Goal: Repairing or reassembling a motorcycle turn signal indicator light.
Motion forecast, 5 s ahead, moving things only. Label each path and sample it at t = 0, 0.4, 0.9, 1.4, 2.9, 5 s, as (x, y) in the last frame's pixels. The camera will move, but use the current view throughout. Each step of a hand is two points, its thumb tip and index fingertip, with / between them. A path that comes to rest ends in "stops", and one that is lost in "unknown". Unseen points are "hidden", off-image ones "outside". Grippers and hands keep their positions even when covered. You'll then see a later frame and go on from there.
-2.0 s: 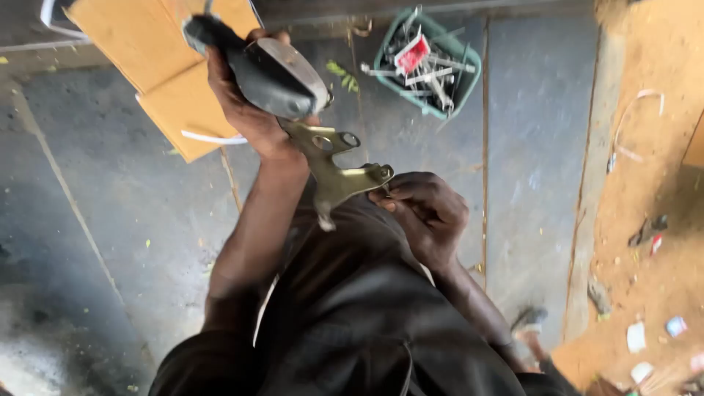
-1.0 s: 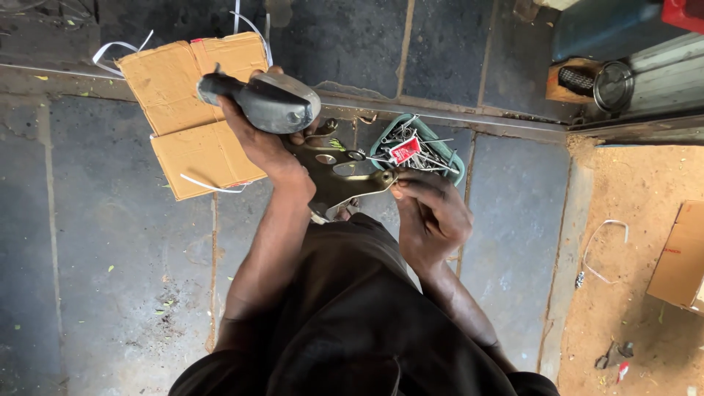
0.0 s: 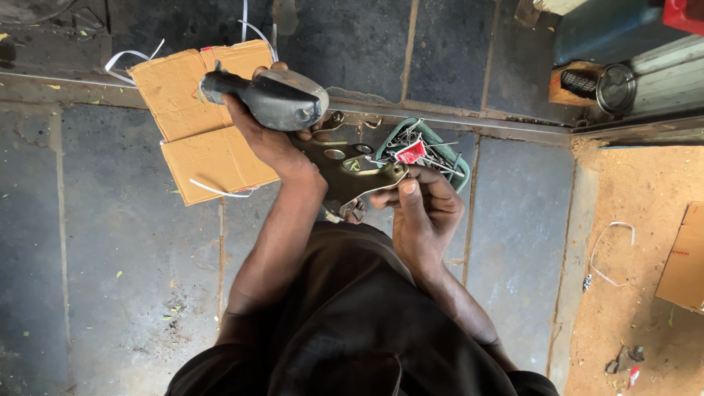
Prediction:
black turn signal indicator with wire: (273, 98) (299, 105) (316, 110) outside outside outside
olive metal mounting bracket: (345, 175) (371, 181) (397, 161) outside outside hidden
left hand: (224, 103)/(263, 66) (248, 107)/(289, 77) (271, 113)/(305, 83) outside outside outside
right hand: (410, 183)/(404, 171) (444, 182)/(417, 203) (455, 145)/(439, 161) outside/(394, 7) outside outside

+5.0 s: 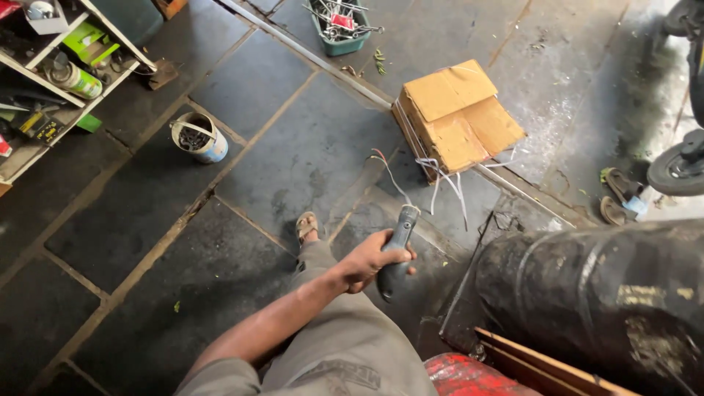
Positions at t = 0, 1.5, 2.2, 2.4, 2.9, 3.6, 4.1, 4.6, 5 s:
black turn signal indicator with wire: (396, 253) (251, 116) outside (233, 27) (258, 35) outside outside outside outside
left hand: (406, 256)/(410, 247) (266, 106)/(259, 120) outside (241, 19)/(230, 27) (256, 25)/(255, 35) outside outside outside outside
right hand: (590, 359)/(604, 357) (438, 12)/(435, 16) (402, 0)/(401, 7) outside outside outside outside outside outside

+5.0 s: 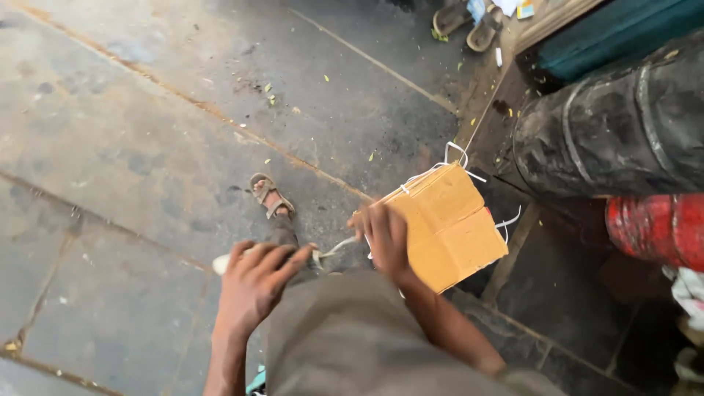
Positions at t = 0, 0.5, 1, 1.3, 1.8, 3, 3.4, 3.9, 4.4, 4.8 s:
black turn signal indicator with wire: (269, 264) (210, 53) outside outside outside outside outside outside outside outside
left hand: (291, 265)/(306, 236) (230, 56)/(185, 11) outside outside outside outside outside outside outside outside
right hand: (369, 211)/(365, 233) (272, 70)/(280, 70) outside outside outside outside outside outside outside outside

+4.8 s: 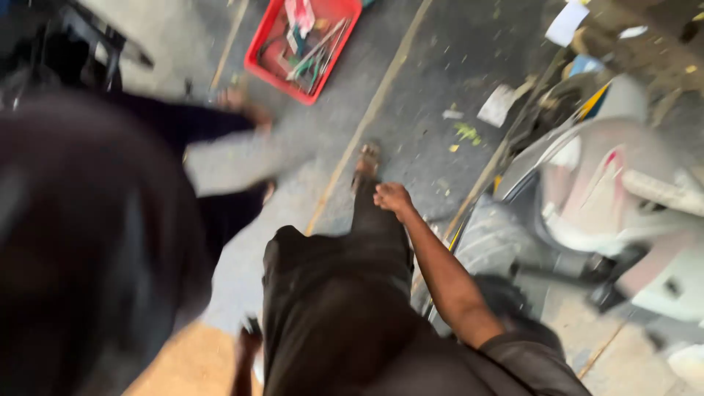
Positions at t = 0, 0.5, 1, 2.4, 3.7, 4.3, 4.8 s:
black turn signal indicator with wire: (254, 339) (272, 198) (298, 116) (301, 102) outside outside outside
left hand: (262, 310)/(254, 308) (286, 191)/(267, 187) (305, 111)/(289, 99) (298, 95)/(292, 103) outside outside outside
right hand: (377, 188)/(377, 193) (396, 119)/(395, 116) (331, 44)/(332, 47) (326, 74)/(325, 77) outside outside outside

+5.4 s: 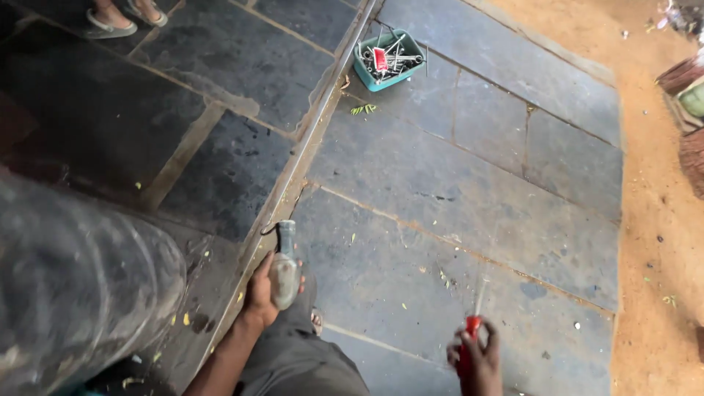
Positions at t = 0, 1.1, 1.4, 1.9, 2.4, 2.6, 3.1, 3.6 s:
black turn signal indicator with wire: (285, 270) (367, 44) outside outside outside outside outside outside
long red-handled screwdriver: (473, 324) (439, 45) (469, 6) (473, 43) (475, 73) (472, 55) (475, 64) (469, 34)
left hand: (270, 250)/(296, 248) (365, 33)/(370, 40) outside outside outside outside outside outside
right hand: (462, 331)/(467, 321) (481, 53)/(474, 49) (513, 6)/(509, 4) unknown

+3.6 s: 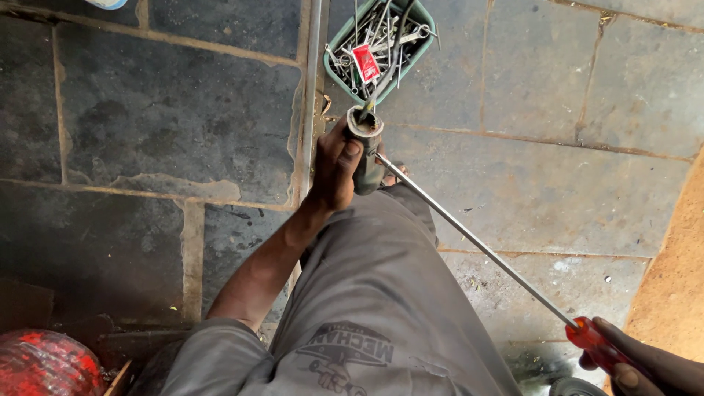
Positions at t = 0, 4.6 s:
black turn signal indicator with wire: (366, 154) (357, 134)
long red-handled screwdriver: (504, 267) (535, 227)
left hand: (354, 141)/(377, 127) (337, 84)/(365, 107)
right hand: (619, 359)/(595, 332) (651, 343)/(698, 307)

